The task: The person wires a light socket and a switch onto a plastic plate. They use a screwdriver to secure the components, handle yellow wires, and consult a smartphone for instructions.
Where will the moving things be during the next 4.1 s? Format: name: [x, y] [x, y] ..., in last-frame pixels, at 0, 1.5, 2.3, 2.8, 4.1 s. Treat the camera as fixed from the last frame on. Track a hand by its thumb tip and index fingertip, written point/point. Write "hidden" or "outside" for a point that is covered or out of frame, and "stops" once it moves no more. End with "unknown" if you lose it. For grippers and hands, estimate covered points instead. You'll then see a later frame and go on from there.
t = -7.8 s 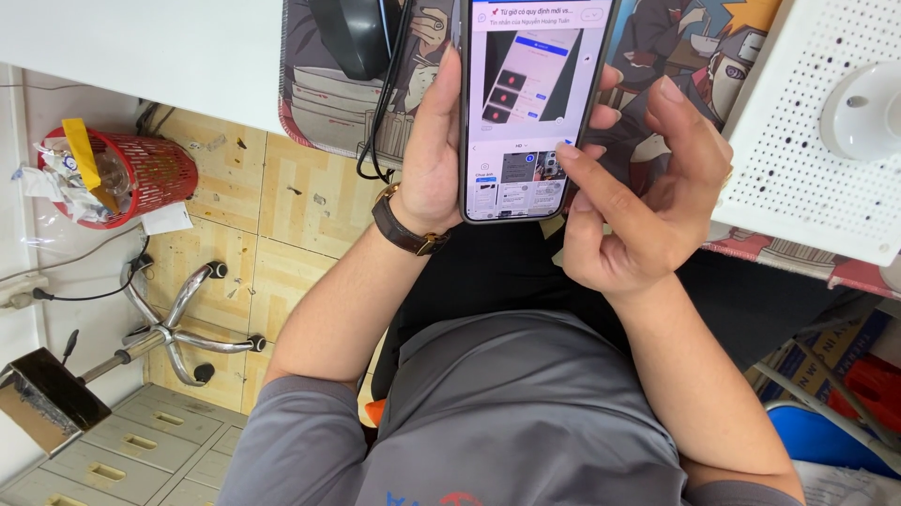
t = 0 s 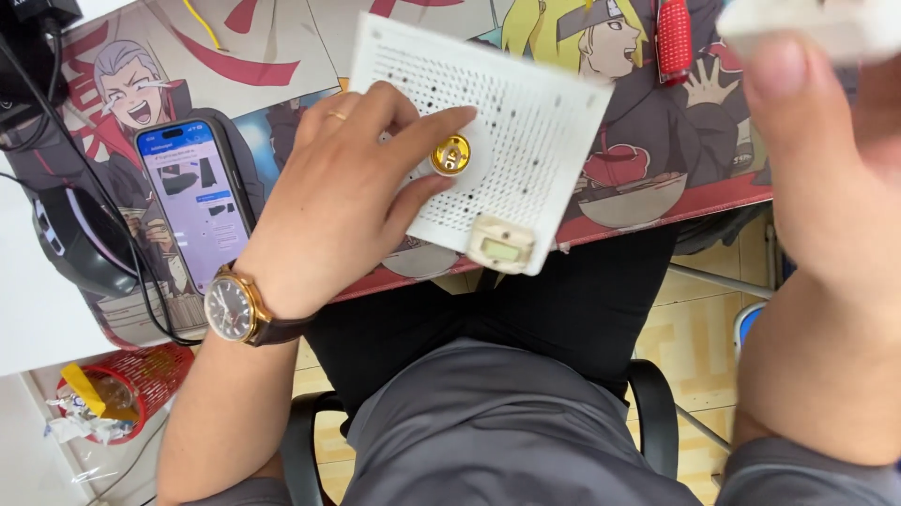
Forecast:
white perforated plate with light socket: [472, 148] [484, 122] stops
white switch with yellow wires: [814, 25] [520, 316] [488, 320] [546, 335] [567, 344]
left hand: [445, 176]/[459, 119] [471, 348]/[467, 329] [455, 270]/[482, 258] [443, 303]/[481, 320] [491, 377]/[512, 315]
right hand: [754, 55]/outside [564, 272]/[561, 264] [487, 334]/[475, 323] [497, 369]/[529, 296] [523, 358]/[523, 341]

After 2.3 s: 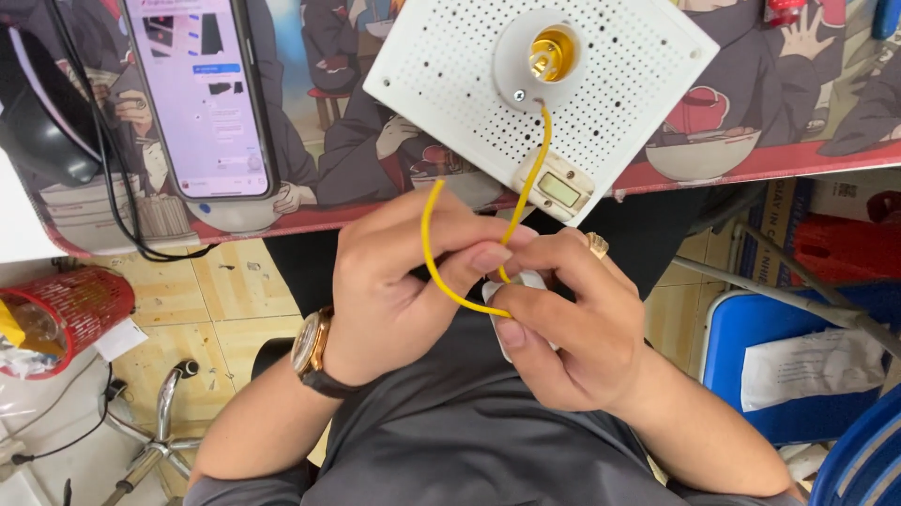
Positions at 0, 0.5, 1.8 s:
white switch with yellow wires: [521, 302] [584, 326] [602, 337]
left hand: [498, 244]/[522, 234] [487, 280]/[511, 301] [529, 366]/[548, 300]
right hand: [518, 318]/[497, 303] [517, 354]/[567, 281] [546, 345]/[546, 327]

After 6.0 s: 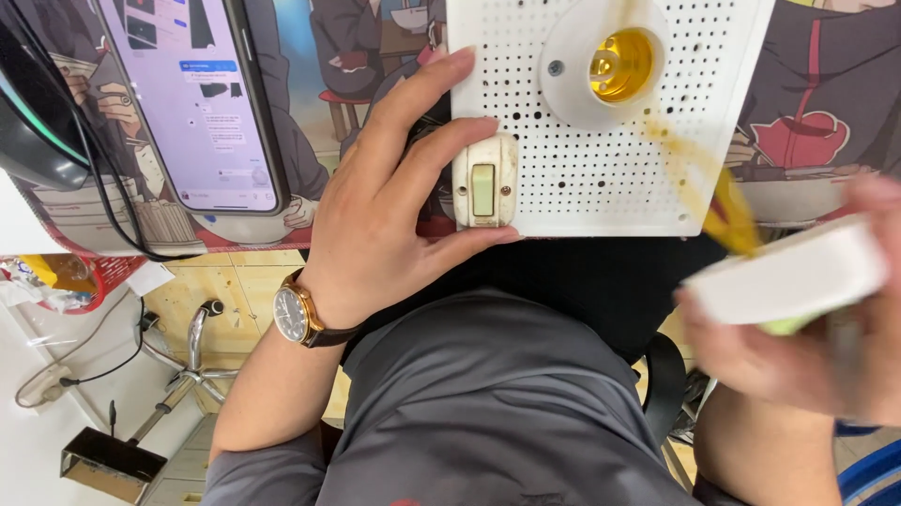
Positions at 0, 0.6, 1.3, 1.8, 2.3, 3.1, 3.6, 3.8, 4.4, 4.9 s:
white perforated plate with light socket: [602, 91] [595, 97] [593, 103] [598, 115] [598, 115] [592, 124] [600, 128] [592, 132] [587, 119] [580, 123]
white switch with yellow wires: [786, 278] [581, 197] [569, 193] [589, 199] [580, 205] [762, 278] hidden hidden hidden hidden
pointed metal scissors: [845, 351] [598, 242] [607, 216] [680, 246] hidden hidden hidden hidden [648, 227] [631, 217]
left hand: [526, 231]/[490, 129] [521, 240]/[494, 123] [526, 236]/[493, 123] [572, 229]/[568, 153] [560, 222]/[553, 159] [572, 241]/[566, 140] [571, 248]/[556, 104] [565, 258]/[549, 100] [585, 243]/[553, 97] [598, 248]/[557, 107]
right hand: [653, 288]/[809, 241] [580, 216]/[594, 145] [573, 213]/[586, 137] [607, 245]/[662, 152] [883, 187]/[854, 162] [732, 345]/[811, 206] unknown

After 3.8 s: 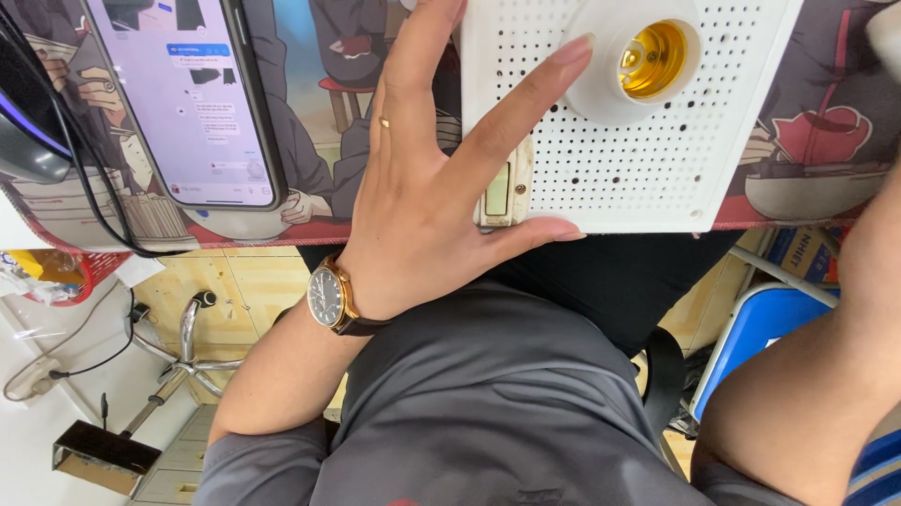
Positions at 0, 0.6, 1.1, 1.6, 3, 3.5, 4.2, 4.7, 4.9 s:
white perforated plate with light socket: [619, 91] [611, 80] [603, 85] [591, 84] [591, 74] [399, 53] [504, 76] [632, 118] [633, 128]
pointed metal scissors: hidden [670, 200] [649, 191] [639, 177] [663, 218] [561, 173] [604, 177] [622, 187] [617, 185]
left hand: [582, 232]/[569, 60] [599, 219]/[573, 58] [612, 225]/[578, 68] [599, 223]/[574, 68] [593, 207]/outside [469, 212]/[259, 142] [543, 237]/[442, 189] [552, 224]/[468, 191] [555, 223]/[478, 190]

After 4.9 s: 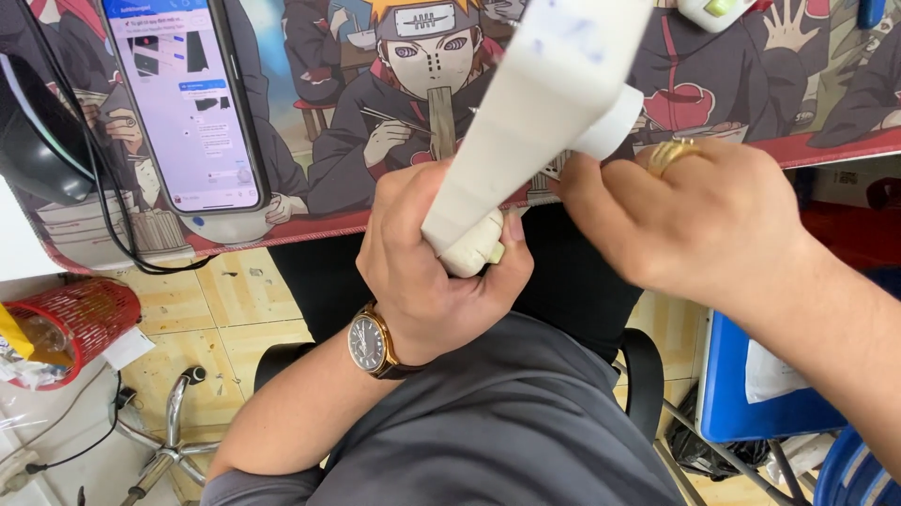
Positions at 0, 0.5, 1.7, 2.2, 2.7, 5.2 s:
white perforated plate with light socket: [535, 112] [547, 93] [526, 136] [401, 112] [340, 120] [512, 119]
white switch with yellow wires: [715, 10] [715, 10] [715, 10] [715, 10] [715, 10] [785, 49]
pointed metal scissors: [552, 176] hidden hidden [508, 141] [528, 149] hidden
left hand: [507, 206]/[441, 171] [528, 199]/[455, 142] [529, 178]/[521, 159] [482, 199]/[391, 160] [422, 159]/[302, 136] [471, 172]/[394, 72]
right hand: [569, 167]/[595, 168] [618, 162]/[606, 165] unknown

